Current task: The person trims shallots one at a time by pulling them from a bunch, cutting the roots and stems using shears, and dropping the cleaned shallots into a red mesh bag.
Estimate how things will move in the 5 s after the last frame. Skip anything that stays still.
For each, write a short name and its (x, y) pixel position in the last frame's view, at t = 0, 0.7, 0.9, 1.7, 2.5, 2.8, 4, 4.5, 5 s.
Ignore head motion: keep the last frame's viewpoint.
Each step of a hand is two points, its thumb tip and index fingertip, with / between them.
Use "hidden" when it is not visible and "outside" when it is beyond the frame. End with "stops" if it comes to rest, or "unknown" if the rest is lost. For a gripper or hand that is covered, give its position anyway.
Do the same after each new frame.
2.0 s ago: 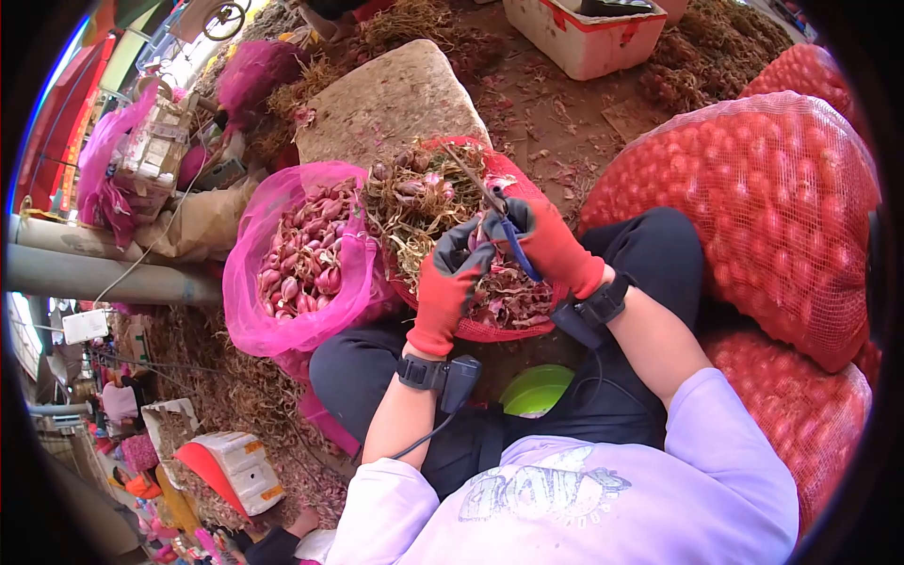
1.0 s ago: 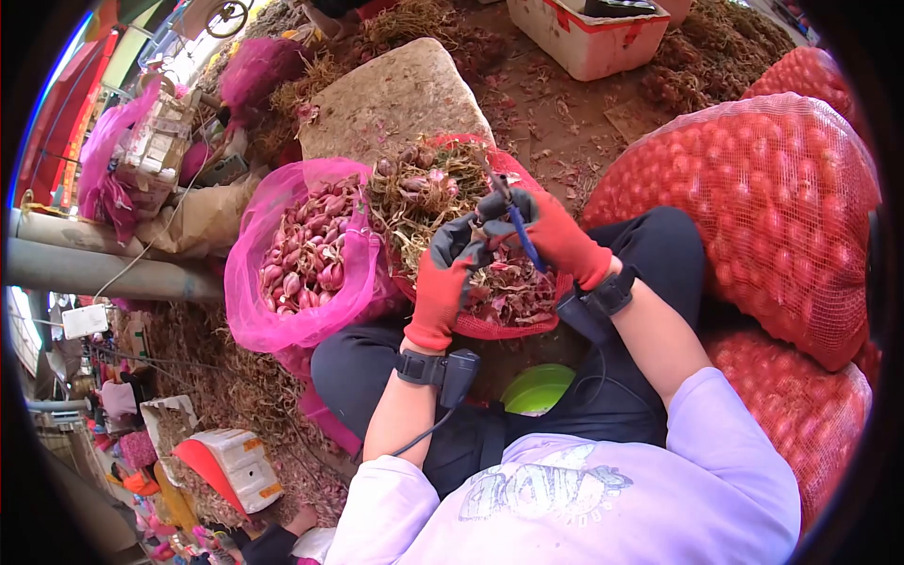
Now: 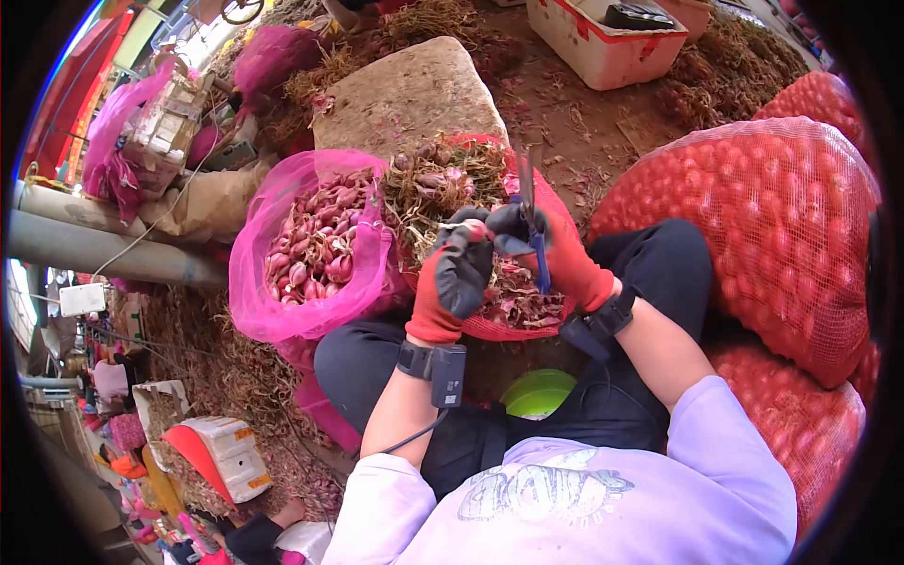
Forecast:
blue-handled shears: (534, 226) (543, 204) (552, 194) (543, 194) (552, 194) (529, 215) (537, 210) (539, 203) (518, 217)
shallot: (475, 230) (483, 238) (492, 230) (506, 238) (509, 234) (496, 239) stops
left hand: (461, 232)/(468, 215) (497, 238)/(507, 231) (473, 230)/(484, 223) (491, 232)/(501, 223) (502, 238)/(507, 225) (496, 245)/(498, 232) (501, 240)/(503, 230) (487, 233)/(494, 219) (490, 235)/(507, 231)
right hand: (500, 245)/(498, 222) (513, 233)/(502, 217) (523, 221)/(513, 208) (529, 220)/(511, 217) (525, 219)/(514, 222) (509, 232)/(504, 221) (514, 234)/(508, 221) (519, 228)/(515, 221) (514, 232)/(515, 217)

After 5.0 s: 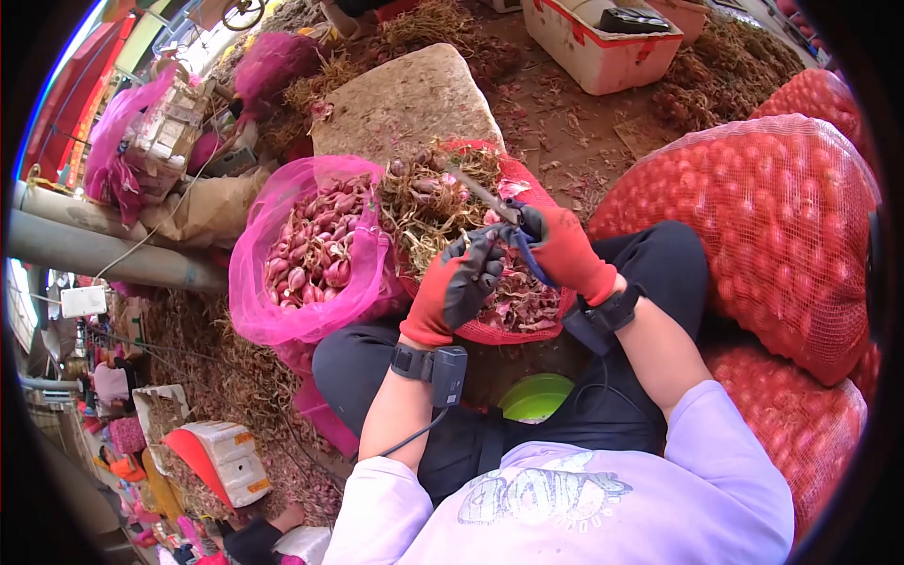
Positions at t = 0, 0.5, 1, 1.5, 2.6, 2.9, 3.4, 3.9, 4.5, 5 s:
blue-handled shears: (511, 220) (505, 236) (511, 229) (526, 215) (522, 220) (519, 219) (479, 245) (538, 208) (503, 239) (500, 240)
shallot: (489, 237) (481, 250) (479, 254) (489, 247) (487, 238) (470, 232) (470, 237) (478, 232) (448, 232) (430, 210)
left hand: (483, 239)/(500, 234) (486, 250)/(497, 258) (494, 258)/(492, 241) (482, 255)/(487, 238) (487, 242)/(494, 236) (460, 234)/(472, 227) (488, 270)/(487, 258) (467, 239)/(473, 229) (442, 233)/(443, 221) (405, 227)/(414, 205)
right hand: (507, 235)/(508, 221) (503, 251)/(502, 240) (502, 244)/(496, 238) (511, 236)/(506, 234) (502, 239)/(496, 233) (497, 242)/(505, 219) (492, 258)/(494, 232) (512, 227)/(515, 214) (505, 262)/(523, 245) (499, 270)/(517, 246)

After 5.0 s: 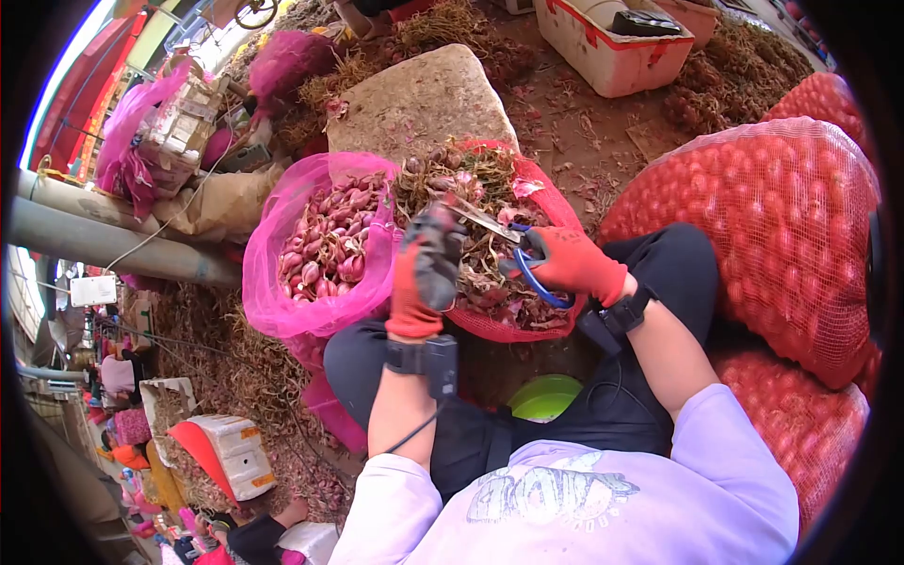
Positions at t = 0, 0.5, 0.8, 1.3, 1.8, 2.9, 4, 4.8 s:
blue-handled shears: (514, 237) (571, 187) (558, 194) (551, 194) (507, 214) (532, 233) (525, 244) (549, 307)
shallot: hidden hidden hidden hidden (482, 234) (476, 232) (496, 277) (486, 274)
bunch of shallots with dry stems: (444, 186) (444, 186) (444, 186) (444, 186) (461, 203) (486, 254) (450, 219) (450, 219)
left hand: (421, 222)/(430, 201) (476, 258)/(461, 233) (481, 268)/(480, 255) (468, 295)/(468, 266) (476, 252)/(481, 246) (454, 241)/(456, 232) (479, 276)/(490, 270) (484, 287)/(482, 264)
right hand: (513, 267)/(531, 244) (572, 212)/(599, 202) (564, 217)/(586, 205) (551, 219)/(578, 206) (502, 240)/(498, 219) (534, 258)/(527, 243) (514, 267)/(511, 255) (539, 334)/(569, 314)

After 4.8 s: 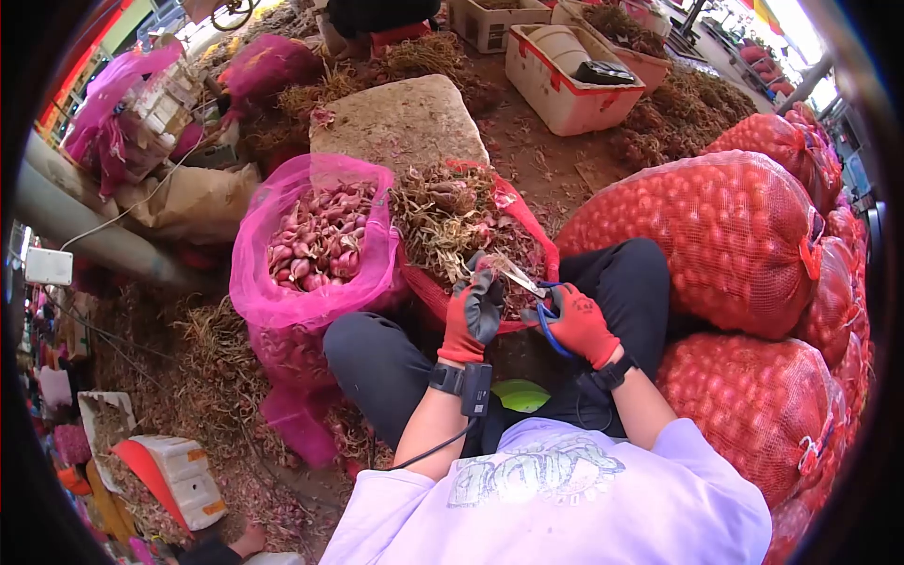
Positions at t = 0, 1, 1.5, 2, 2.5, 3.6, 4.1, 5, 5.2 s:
blue-handled shears: (538, 294) (531, 296) (536, 300) (494, 284) (514, 291) (490, 287) (529, 255) (515, 296) (522, 307)
shallot: (484, 267) (473, 280) (490, 281) (477, 304) (480, 305) (475, 308) (474, 308) (464, 306) (463, 307)
left hand: (484, 278)/(481, 259) (462, 275)/(477, 269) (480, 282)/(483, 269) (487, 307)/(484, 291) (488, 305)/(485, 295) (480, 315)/(474, 297) (481, 315)/(480, 305) (447, 304)/(458, 310) (445, 300)/(454, 312)
right hand: (533, 315)/(553, 300) (525, 318)/(538, 304) (534, 313)/(545, 311) (488, 307)/(486, 294) (503, 304)/(494, 298) (487, 299)/(491, 292) (514, 278)/(503, 272) (519, 314)/(532, 292) (530, 322)/(542, 300)

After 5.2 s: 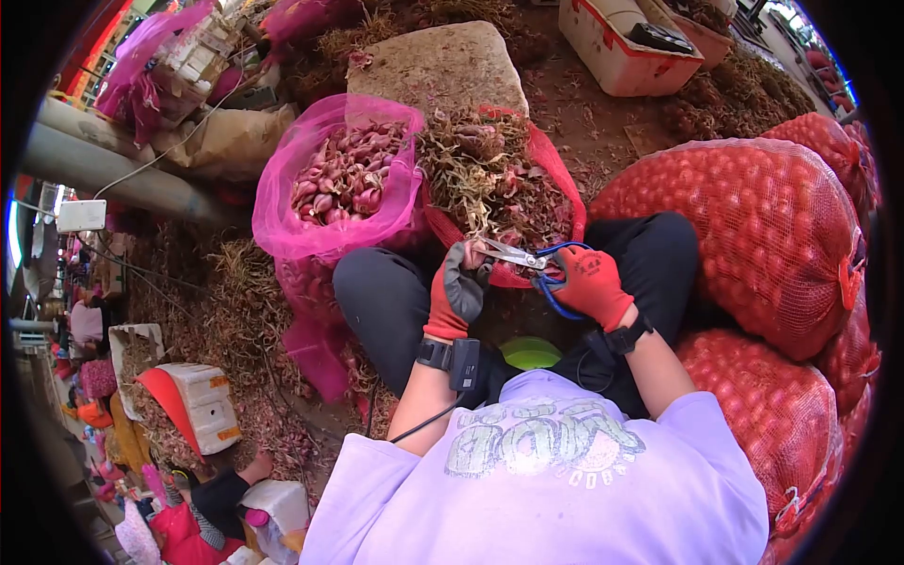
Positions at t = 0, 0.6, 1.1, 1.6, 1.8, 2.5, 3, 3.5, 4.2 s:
blue-handled shears: (537, 263) (540, 243) (545, 286) (532, 248) (563, 252) (586, 225) (532, 204) (557, 230) (548, 254)
shallot: (475, 254) (487, 253) (465, 263) (471, 259) (397, 196) hidden hidden hidden hidden
shallot: hidden hidden hidden hidden hidden hidden (498, 204) (498, 256) (480, 265)
left hand: (456, 245)/(464, 259) (471, 249)/(484, 243) (455, 261)/(464, 253) (466, 265)/(471, 252) (391, 218)/(393, 197) (485, 183)/(478, 170) (481, 213)/(484, 198) (480, 257)/(489, 249) (490, 261)/(492, 260)
right hand: (543, 279)/(560, 259) (526, 256)/(536, 255) (542, 296)/(539, 309) (529, 259)/(534, 261) (555, 266)/(558, 275) (575, 238)/(571, 244) (521, 216)/(516, 205) (539, 233)/(539, 222) (550, 267)/(548, 273)

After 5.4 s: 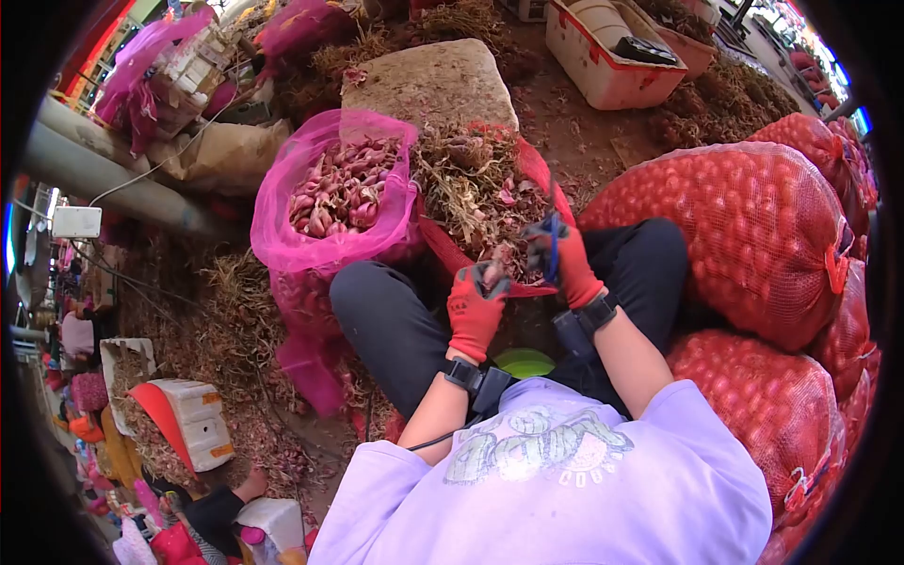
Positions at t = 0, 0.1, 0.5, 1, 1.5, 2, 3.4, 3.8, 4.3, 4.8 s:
blue-handled shears: (554, 229) (563, 220) (555, 206) (561, 214) (564, 217) (548, 240) (540, 240) (560, 231) (542, 239) (548, 235)
shallot: (492, 274) (491, 269) (498, 235) (507, 235) (508, 230) (511, 248) (497, 246) (496, 242) (501, 246) (508, 250)
left hand: (506, 285)/(490, 269) (506, 280)/(490, 263) (503, 236)/(508, 231) (501, 244)/(501, 231) (510, 245)/(516, 228) (513, 260)/(512, 234) (501, 254)/(500, 227) (498, 254)/(497, 222) (514, 256)/(506, 224) (518, 261)/(501, 222)
right hand: (533, 237)/(528, 236) (539, 229)/(532, 224) (538, 209)/(530, 205) (540, 216)/(531, 213) (542, 228)/(530, 225) (532, 250)/(530, 241) (529, 238)/(524, 233) (537, 240)/(531, 234) (522, 256)/(520, 242) (527, 246)/(523, 235)

